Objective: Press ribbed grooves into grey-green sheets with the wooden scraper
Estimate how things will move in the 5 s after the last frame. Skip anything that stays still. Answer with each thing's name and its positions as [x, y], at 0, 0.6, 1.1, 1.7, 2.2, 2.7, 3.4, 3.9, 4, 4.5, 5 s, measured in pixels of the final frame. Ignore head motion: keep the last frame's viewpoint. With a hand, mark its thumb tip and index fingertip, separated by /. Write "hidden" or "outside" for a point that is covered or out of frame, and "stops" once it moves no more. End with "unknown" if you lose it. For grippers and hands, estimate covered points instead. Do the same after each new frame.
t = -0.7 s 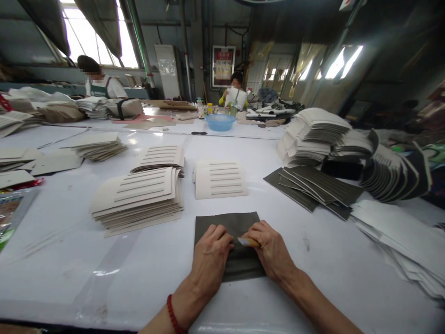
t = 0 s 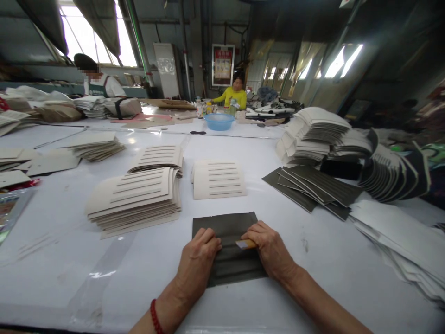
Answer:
wooden scraper with metal tip: [247, 244] [231, 231] [237, 230] [233, 223] [256, 223] [247, 223] [205, 230] [252, 217] [252, 223] [277, 242] [274, 247]
grey-green sheet: [229, 248] [227, 247] [230, 249] [230, 250] [226, 262] [227, 262] [226, 262] [228, 259] [228, 259] [230, 255] [227, 256]
left hand: [218, 244]/[222, 254] [226, 232]/[229, 242] [216, 233]/[218, 242] [222, 228]/[226, 229] [224, 240]/[234, 230] [227, 241]/[238, 232] [225, 258]/[233, 249] [227, 256]/[236, 247] [227, 256]/[237, 247] [236, 252]/[244, 237] [241, 258]/[247, 236]
right hand: [245, 236]/[240, 246] [234, 225]/[232, 237] [240, 225]/[239, 236] [232, 218]/[230, 226] [263, 219]/[253, 216] [251, 219]/[242, 219] [207, 227]/[205, 230] [255, 217]/[248, 213] [257, 226]/[250, 216] [282, 249]/[275, 229] unknown

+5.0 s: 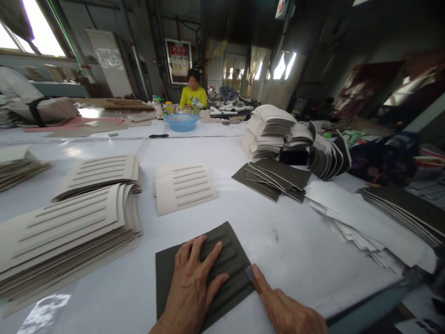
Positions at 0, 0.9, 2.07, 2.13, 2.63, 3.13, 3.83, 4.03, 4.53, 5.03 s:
wooden scraper with metal tip: [249, 248] [244, 260] [237, 243] [238, 245] [229, 248] [209, 194] [238, 261] [231, 252] [217, 231] [234, 277]
grey-green sheet: [203, 274] [195, 276] [199, 279] [199, 279] [200, 275] [199, 274] [195, 261] stops
left hand: [219, 270]/[222, 244] [199, 274]/[219, 260] [199, 310]/[214, 324] [199, 310]/[213, 324] [209, 307]/[214, 320] [198, 306]/[218, 306] [210, 261]/[208, 237] [212, 264]/[207, 237] [214, 270]/[204, 237] [210, 267]/[203, 236]

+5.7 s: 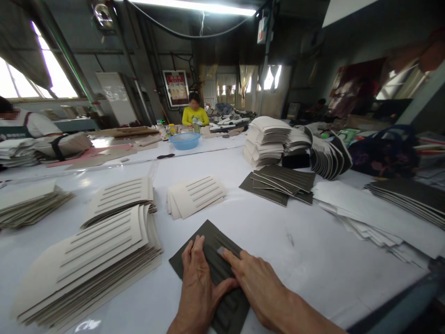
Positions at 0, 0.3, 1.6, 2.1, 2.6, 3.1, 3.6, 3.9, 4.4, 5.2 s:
wooden scraper with metal tip: [225, 254] [263, 271] [254, 292] [208, 235] [258, 280] [202, 232] [247, 287] [208, 258] [257, 280] [238, 287]
grey-green sheet: [213, 276] [218, 276] [220, 274] [220, 273] [219, 271] [219, 271] [220, 266] stops
left hand: [228, 272]/[205, 236] [228, 286]/[210, 245] [231, 294]/[209, 239] [231, 295]/[201, 236] [221, 293]/[199, 237] [222, 295]/[192, 236] [225, 291]/[197, 235] [225, 289]/[194, 234] [211, 286]/[193, 236] [206, 278]/[190, 234]
right hand: [245, 284]/[224, 250] [283, 285]/[259, 270] [283, 316]/[251, 286] [214, 248]/[207, 236] [289, 297]/[253, 276] [213, 240]/[204, 232] [270, 304]/[242, 280] [223, 282]/[209, 256] [272, 287]/[249, 272] [254, 297]/[231, 276]

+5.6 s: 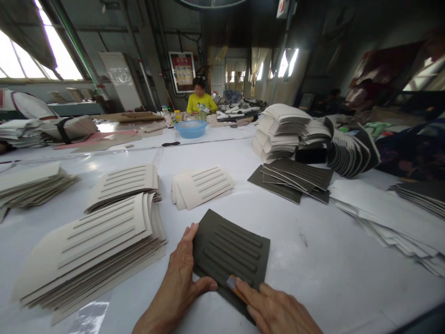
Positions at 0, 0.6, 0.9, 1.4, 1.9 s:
wooden scraper with metal tip: [251, 288] [256, 286] [246, 281] [221, 253] [224, 298]
left hand: [211, 275]/[196, 228] [210, 275]/[196, 228] [209, 274]/[195, 227] [200, 262]/[201, 236] [183, 260]/[200, 238]

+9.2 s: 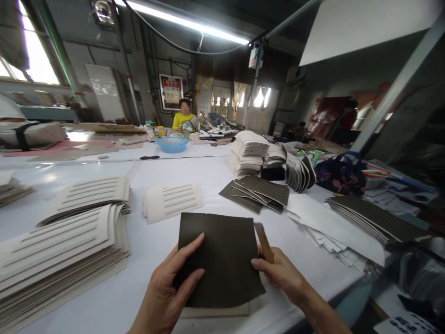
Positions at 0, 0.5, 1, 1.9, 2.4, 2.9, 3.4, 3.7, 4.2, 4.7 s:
wooden scraper with metal tip: [264, 243] [246, 270] [250, 255] [246, 267] [243, 268] stops
grey-green sheet: [218, 259] [203, 277] [213, 261] [208, 258] [206, 260] [209, 261] [205, 265] stops
left hand: [199, 269]/[201, 238] [174, 275]/[179, 258] [183, 279]/[190, 259] [182, 281]/[186, 262] [180, 284]/[185, 263] [179, 294]/[187, 264] [182, 300]/[187, 267] [181, 298]/[188, 268] [182, 299]/[190, 267] [180, 296]/[198, 269]
right hand: [250, 259]/[250, 261] [236, 284]/[236, 283] [247, 268]/[250, 252] [246, 279]/[239, 275] [248, 281]/[239, 277] [245, 281]/[238, 279] [244, 281]/[238, 280] [245, 281]/[238, 279] [245, 281]/[238, 279] [248, 281]/[241, 280]

